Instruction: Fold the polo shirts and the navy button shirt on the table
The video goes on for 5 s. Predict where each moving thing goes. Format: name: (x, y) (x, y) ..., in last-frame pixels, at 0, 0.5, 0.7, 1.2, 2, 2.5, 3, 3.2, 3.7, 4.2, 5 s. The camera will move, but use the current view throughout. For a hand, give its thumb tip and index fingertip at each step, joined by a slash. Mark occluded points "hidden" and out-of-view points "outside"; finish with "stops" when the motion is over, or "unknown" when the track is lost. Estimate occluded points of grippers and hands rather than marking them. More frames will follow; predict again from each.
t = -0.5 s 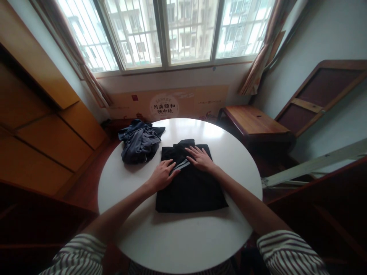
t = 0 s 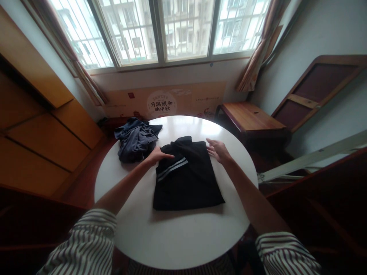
black shirt with white stripes: (187, 177) (187, 177) (187, 177) (187, 175) (183, 169) (183, 169) (184, 169) (184, 169) (189, 180) (188, 129) (191, 174)
left hand: (175, 157)/(169, 150) (174, 153)/(164, 145) (176, 159)/(160, 144) (177, 157)/(164, 139) (153, 204)/(166, 200) (162, 157)/(151, 151) (172, 159)/(169, 155) (170, 158)/(160, 147) (167, 174)/(167, 156) (166, 138)/(164, 125) (170, 157)/(168, 153)
right hand: (204, 139)/(205, 141) (195, 147)/(197, 146) (194, 146)/(200, 141) (189, 152)/(200, 135) (231, 202)/(211, 194) (198, 147)/(200, 148) (192, 150)/(193, 149) (193, 155)/(192, 148) (201, 165)/(197, 150) (214, 123)/(215, 114) (199, 159)/(198, 150)

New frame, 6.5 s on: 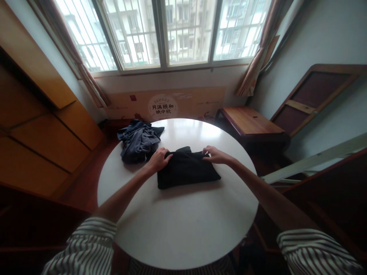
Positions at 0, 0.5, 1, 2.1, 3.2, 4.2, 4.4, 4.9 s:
black shirt with white stripes: (187, 169) (186, 168) (184, 170) (178, 178) (186, 183) stops
left hand: (173, 155)/(171, 154) (166, 154)/(166, 155) (179, 162)/(178, 153) (176, 138)/(175, 132) (174, 209)/(183, 205) (191, 164)/(193, 157) (189, 160)/(190, 153) (192, 210)/(192, 185)
right hand: (203, 158)/(203, 156) (200, 148)/(197, 147) (179, 161)/(175, 152) (179, 162)/(175, 149) (171, 154)/(173, 153) (182, 213)/(177, 186) (188, 241)/(180, 206) (200, 163)/(199, 162)

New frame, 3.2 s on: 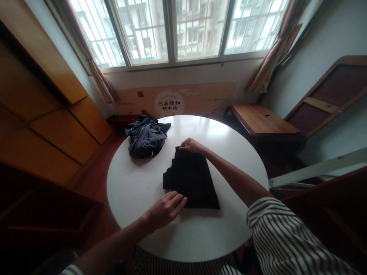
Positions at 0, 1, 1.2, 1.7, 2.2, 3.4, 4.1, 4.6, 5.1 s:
black shirt with white stripes: (192, 180) (191, 178) (191, 178) (191, 178) (198, 175) (243, 151) stops
gray polo shirt with white trim: (147, 141) (147, 141) (147, 141) (147, 141) (147, 141) (147, 141) (147, 141) (146, 141) (194, 171)
left hand: (179, 204)/(188, 202) (197, 162)/(199, 155) (196, 157)/(197, 150) (197, 207)/(198, 183) (195, 210)/(203, 195) (196, 176)/(200, 171) (195, 173)/(199, 169) (158, 136)/(157, 136) (205, 187)/(210, 188)
right hand: (177, 150)/(179, 150) (187, 209)/(183, 183) (192, 237)/(185, 202) (207, 160)/(206, 160) (200, 160)/(201, 157) (244, 142)/(248, 136) (206, 158)/(204, 153) (200, 164)/(196, 161) (201, 167)/(197, 159)

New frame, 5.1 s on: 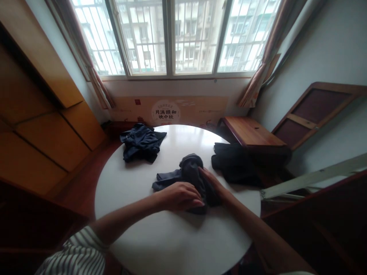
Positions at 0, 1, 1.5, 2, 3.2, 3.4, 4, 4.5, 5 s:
gray polo shirt with white trim: (188, 182) (180, 163) (177, 183) (175, 196) (175, 189) (176, 187) (185, 158) (187, 160) (182, 158)
left hand: (199, 199)/(204, 201) (153, 149)/(152, 137) (144, 153)/(142, 155) (161, 152)/(163, 150) (140, 163)/(141, 162) (140, 162)/(142, 157) (145, 123)/(144, 122) (180, 179)/(181, 169) (154, 167)/(157, 168)
right hand: (195, 177)/(192, 169) (241, 150)/(234, 149) (232, 148)/(225, 144) (188, 153)/(187, 158) (194, 164)/(190, 145) (204, 157)/(201, 145) (212, 125)/(210, 119) (200, 184)/(205, 177) (205, 197)/(203, 179)

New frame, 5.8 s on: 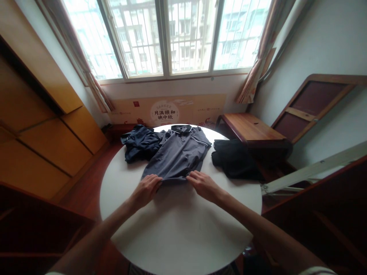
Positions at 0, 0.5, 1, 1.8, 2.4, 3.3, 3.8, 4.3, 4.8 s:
gray polo shirt with white trim: (179, 156) (187, 170) (185, 164) (181, 163) (180, 166) (183, 169) (184, 186) stops
left hand: (160, 184)/(164, 183) (181, 223)/(184, 213) (174, 194)/(179, 197) (133, 185)/(140, 187) (123, 191)/(129, 195) (115, 201)/(109, 208) (147, 173)/(149, 176) unknown
right hand: (192, 181)/(188, 183) (220, 199)/(211, 195) (211, 179)/(203, 176) (208, 189)/(210, 192) (216, 192)/(220, 201) (257, 185)/(241, 174) (219, 178)/(216, 175) (179, 157)/(179, 153) (186, 152)/(193, 140)

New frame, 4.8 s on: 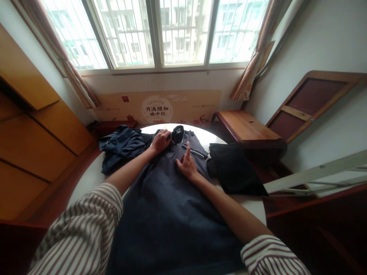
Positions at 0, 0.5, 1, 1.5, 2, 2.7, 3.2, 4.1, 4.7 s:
gray polo shirt with white trim: (175, 199) (174, 206) (170, 209) (165, 196) (168, 202) (168, 202) (172, 197) (174, 192) (176, 192)
left hand: (171, 141)/(170, 139) (156, 158)/(158, 161) (135, 158)/(134, 157) (135, 127)/(133, 121) (150, 242)/(154, 227) (165, 204)/(163, 205) (172, 187)/(172, 173) (172, 187)/(173, 173) unknown
right hand: (177, 159)/(185, 144) (183, 155)/(182, 156) (185, 156)/(183, 153) (174, 132)/(174, 125) (200, 269)/(191, 236) (187, 178)/(190, 179) (193, 143)/(196, 138) (187, 133)/(190, 134) (189, 131)/(189, 128)

